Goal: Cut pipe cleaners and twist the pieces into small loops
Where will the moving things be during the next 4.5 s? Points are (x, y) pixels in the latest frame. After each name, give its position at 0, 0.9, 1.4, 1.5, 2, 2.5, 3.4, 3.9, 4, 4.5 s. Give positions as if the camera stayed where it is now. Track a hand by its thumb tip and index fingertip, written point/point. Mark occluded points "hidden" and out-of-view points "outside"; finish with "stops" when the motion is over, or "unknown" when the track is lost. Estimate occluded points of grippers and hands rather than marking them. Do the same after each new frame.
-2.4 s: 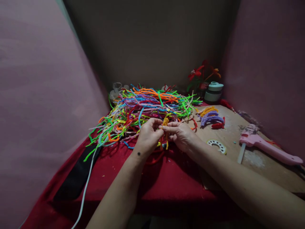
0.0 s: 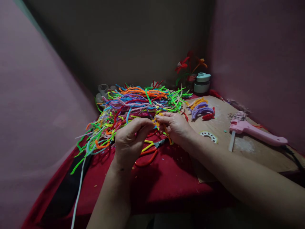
left hand: (152, 127)/(155, 125) (158, 130)/(159, 132) (154, 124)/(149, 122) (157, 127)/(152, 129) (156, 128)/(153, 131) (158, 127)/(154, 125) (154, 132)/(157, 131) (149, 139)/(147, 144) (148, 138)/(151, 137) (159, 130)/(155, 133)

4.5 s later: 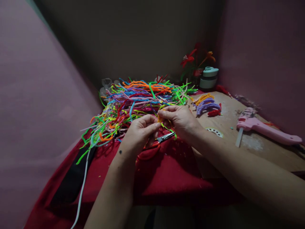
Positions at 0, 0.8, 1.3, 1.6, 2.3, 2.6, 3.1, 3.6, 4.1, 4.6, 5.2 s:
yellow-orange pipe cleaner piece: (160, 119) (147, 111) (152, 110) (152, 110) (154, 111) (154, 110) (158, 114) (158, 117) stops
left hand: (162, 124)/(158, 127) (148, 118)/(145, 119) (152, 122)/(150, 120) (153, 121)/(151, 120) (156, 119)/(154, 116) (155, 119)/(154, 118) (158, 121)/(156, 124) (152, 122)/(150, 127) (149, 121)/(149, 126) (149, 122)/(149, 127) (148, 122)/(150, 124)
right hand: (157, 111)/(160, 116) (151, 123)/(155, 129) (154, 112)/(158, 116) (157, 116)/(158, 117) (153, 118)/(155, 120) (152, 117)/(157, 122) (154, 113)/(159, 116) (154, 114)/(158, 117) (154, 115)/(157, 118) (154, 114)/(158, 118) (152, 121)/(155, 117)

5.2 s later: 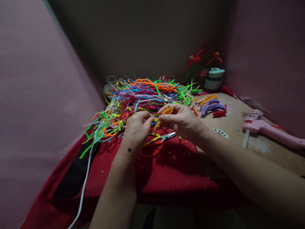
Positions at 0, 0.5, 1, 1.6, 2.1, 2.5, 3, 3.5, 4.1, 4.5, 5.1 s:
yellow-orange pipe cleaner piece: (163, 114) (158, 116) (155, 115) (156, 120) (158, 123) (156, 122) (157, 123) (158, 120) (162, 112) (162, 111) (164, 110)
left hand: (153, 119)/(155, 122) (164, 119)/(162, 122) (159, 117)/(158, 119) (157, 113)/(154, 119) (156, 116)/(156, 120) (158, 117)/(156, 120) (158, 116)/(156, 120) (158, 116)/(158, 118) (158, 121)/(157, 124) (160, 119)/(158, 124) (153, 113)/(154, 114)
right hand: (159, 118)/(161, 114) (155, 129)/(158, 117) (157, 121)/(158, 122) (156, 123)/(160, 122) (158, 126)/(160, 131) (153, 129)/(163, 132) (152, 128)/(163, 132) (155, 127)/(163, 130) (162, 118)/(165, 123) (162, 117)/(167, 120) (161, 114)/(166, 120)

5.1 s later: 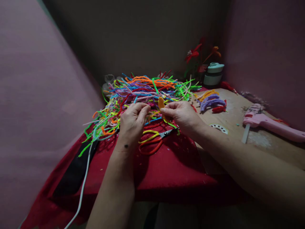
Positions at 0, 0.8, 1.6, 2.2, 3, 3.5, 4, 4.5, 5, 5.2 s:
yellow-orange pipe cleaner piece: (162, 106) (157, 110) (156, 109) (155, 114) (153, 114) (153, 114) (152, 112) (153, 118) stops
left hand: (150, 109)/(152, 111) (157, 111)/(157, 113) (158, 115)/(158, 113) (154, 117)/(157, 118) (157, 119)/(157, 117) (157, 112)/(156, 116) (159, 114)/(156, 117) (155, 112)/(155, 112) (157, 111)/(153, 116) (156, 112)/(153, 117)
right hand: (159, 111)/(164, 116) (159, 113)/(160, 116) (162, 115)/(160, 118) (160, 119)/(159, 120) (158, 121)/(156, 127) (154, 123)/(159, 127) (153, 123)/(158, 127) (154, 123)/(158, 127) (154, 125)/(156, 128) (155, 125)/(157, 131)

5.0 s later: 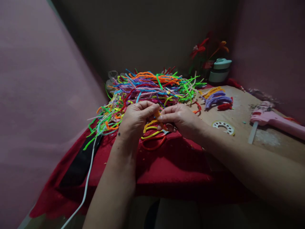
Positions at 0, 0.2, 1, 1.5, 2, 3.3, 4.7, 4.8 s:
yellow-orange pipe cleaner piece: (156, 116) (157, 114) (158, 112) (157, 113) (159, 111) (158, 110) (170, 97) (170, 98)
left hand: (161, 106)/(157, 111) (161, 107)/(157, 112) (162, 108)/(157, 114) (159, 115)/(156, 116) (159, 113)/(157, 112) (158, 108)/(155, 110) (176, 110)/(172, 114) (176, 110)/(172, 115)
right hand: (158, 120)/(160, 124) (159, 120)/(161, 126) (160, 119)/(164, 124) (160, 121)/(162, 126) (160, 118)/(163, 123) (159, 116)/(163, 123) (169, 98)/(170, 98) (168, 99)/(169, 101)

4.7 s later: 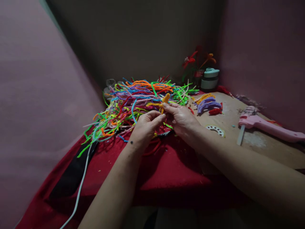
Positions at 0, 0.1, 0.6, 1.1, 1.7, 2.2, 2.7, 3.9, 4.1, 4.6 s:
yellow-orange pipe cleaner piece: (163, 104) (163, 105) (166, 106) (164, 107) (160, 109) (157, 111) (157, 113) (153, 117) stops
left hand: (168, 116)/(165, 120) (168, 116)/(165, 121) (173, 122)/(165, 128) (158, 108)/(159, 109) (141, 102)/(143, 105) (160, 114)/(157, 113) (157, 116)/(156, 118) (154, 113)/(152, 114) (154, 114)/(153, 113) (151, 118)/(152, 116)
right hand: (162, 105)/(163, 105) (162, 106)/(163, 107) (164, 107)/(165, 111) (163, 107)/(165, 112) (158, 109)/(162, 115) (157, 118)/(159, 119) (157, 119)/(160, 120) (150, 122)/(153, 126) stops

